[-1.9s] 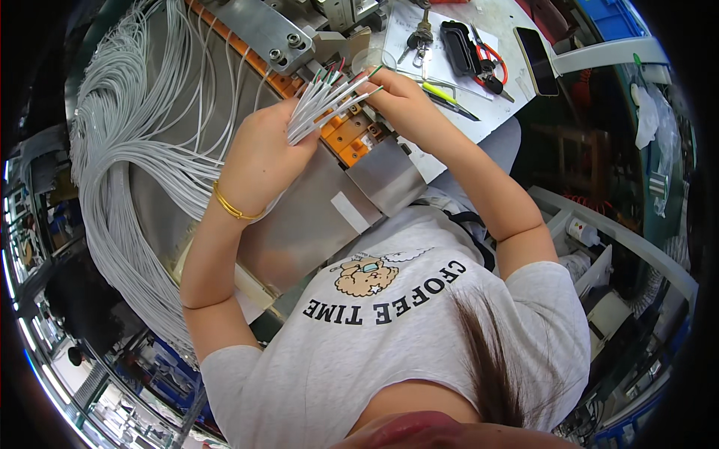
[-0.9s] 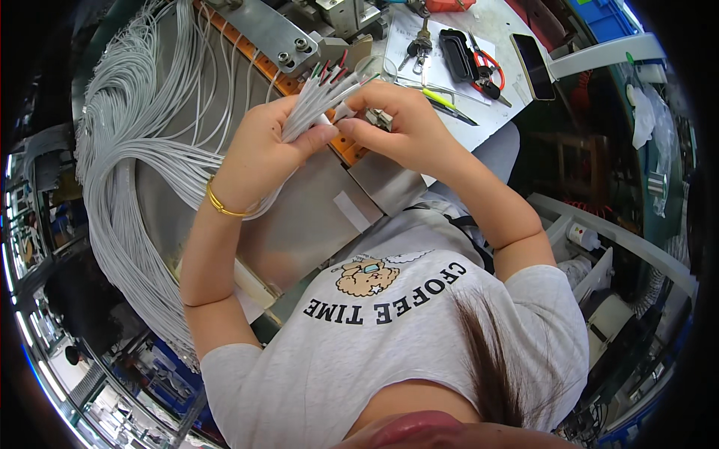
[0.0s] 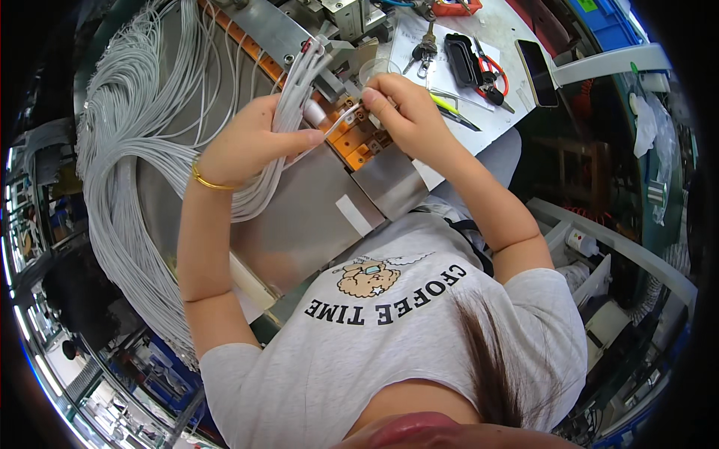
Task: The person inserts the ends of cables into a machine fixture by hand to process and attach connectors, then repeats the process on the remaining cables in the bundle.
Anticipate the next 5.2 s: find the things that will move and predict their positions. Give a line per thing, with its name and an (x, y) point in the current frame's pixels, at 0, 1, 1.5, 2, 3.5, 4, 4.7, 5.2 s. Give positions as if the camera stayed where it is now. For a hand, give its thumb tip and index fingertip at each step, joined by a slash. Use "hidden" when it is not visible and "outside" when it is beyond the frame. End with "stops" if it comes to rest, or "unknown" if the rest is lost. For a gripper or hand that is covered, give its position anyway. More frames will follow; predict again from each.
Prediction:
bundle of white cables: (293, 101) (313, 104) (316, 113) (316, 109) (313, 106) (312, 110) (314, 109) (320, 112)
left hand: (321, 131)/(317, 132) (333, 117)/(330, 128) (343, 133)/(339, 135) (343, 128)/(341, 126) (334, 126)/(329, 135) (337, 129)/(336, 118) (342, 132)/(336, 123) (323, 135)/(319, 130)
right hand: (365, 98)/(369, 98) (362, 95)/(375, 104) (355, 121)/(357, 114) (350, 117)/(343, 118) (374, 90)/(379, 101) (352, 128)/(350, 119) (360, 112)/(363, 103) (366, 98)/(373, 95)

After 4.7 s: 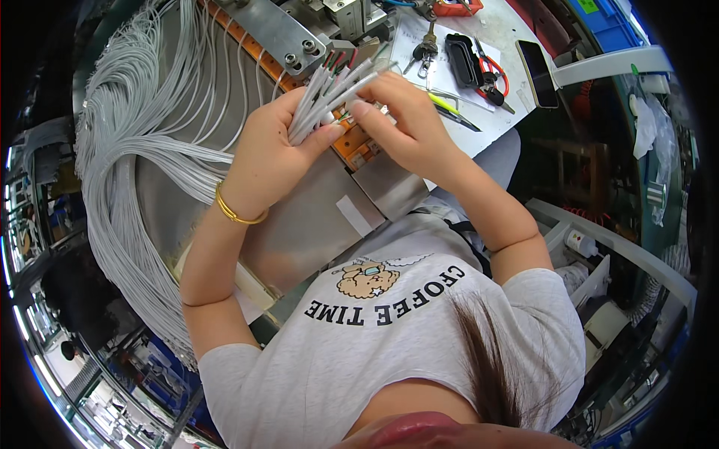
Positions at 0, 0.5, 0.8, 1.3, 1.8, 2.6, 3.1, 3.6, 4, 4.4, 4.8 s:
bundle of white cables: (312, 110) (319, 112) (328, 116) (326, 115) (327, 116) (311, 108) (308, 103) (315, 106) (320, 117) (312, 108) (312, 109)
left hand: (341, 133)/(335, 124) (321, 136)/(318, 131) (327, 134)/(319, 131) (324, 133)/(313, 131) (325, 134)/(315, 128) (343, 132)/(338, 129) (340, 120)/(331, 118) (342, 118)/(341, 117) (332, 136)/(324, 133) (336, 131)/(327, 131) (342, 136)/(333, 135)
right hand: (360, 113)/(362, 104) (366, 98)/(372, 96) (363, 93)/(366, 103) (364, 91)/(369, 103) (361, 93)/(365, 104) (353, 124)/(351, 116) (351, 118)/(352, 109) (352, 104)/(357, 101) (364, 92)/(371, 93) (370, 88)/(380, 92) (354, 127)/(355, 118)

